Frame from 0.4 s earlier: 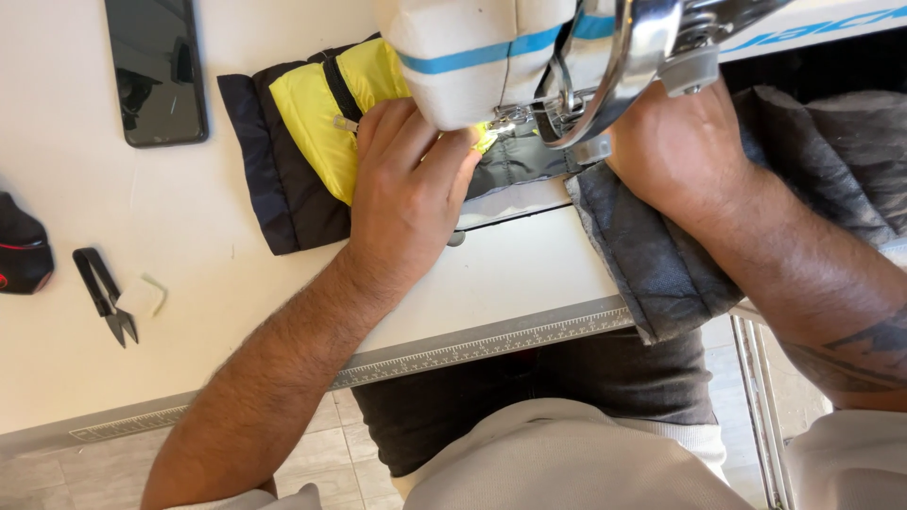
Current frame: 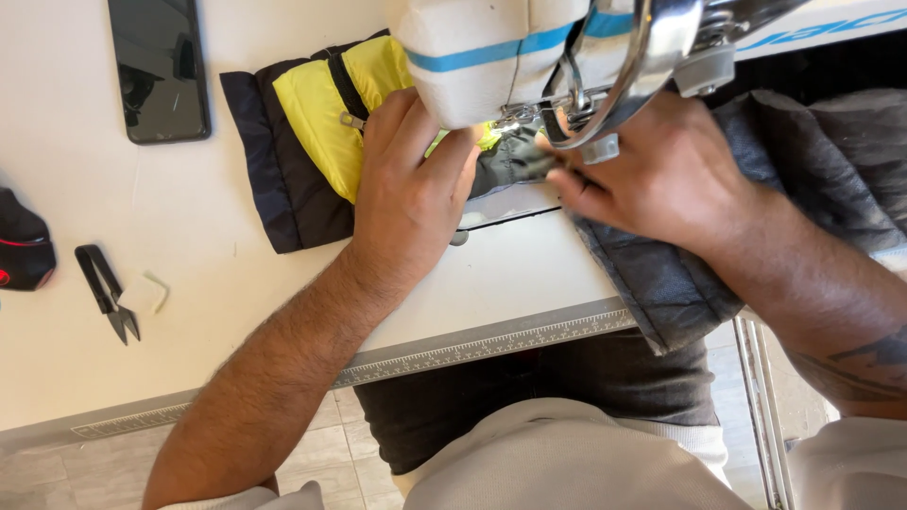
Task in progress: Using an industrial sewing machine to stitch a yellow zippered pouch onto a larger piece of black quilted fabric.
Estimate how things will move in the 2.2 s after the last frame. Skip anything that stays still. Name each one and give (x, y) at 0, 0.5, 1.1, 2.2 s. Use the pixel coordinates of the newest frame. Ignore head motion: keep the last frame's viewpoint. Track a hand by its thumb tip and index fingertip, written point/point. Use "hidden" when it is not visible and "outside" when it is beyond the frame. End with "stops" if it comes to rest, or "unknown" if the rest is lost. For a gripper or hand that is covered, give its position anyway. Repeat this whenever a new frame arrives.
black quilted fabric: (546, 159) (504, 171) stops
left hand: (466, 122)/(460, 133) (456, 127)/(469, 139) (454, 141)/(468, 140) (458, 134)/(467, 135)
right hand: (552, 172)/(562, 142) (541, 202)/(550, 181) (550, 198)/(548, 177) (561, 193)/(547, 166)

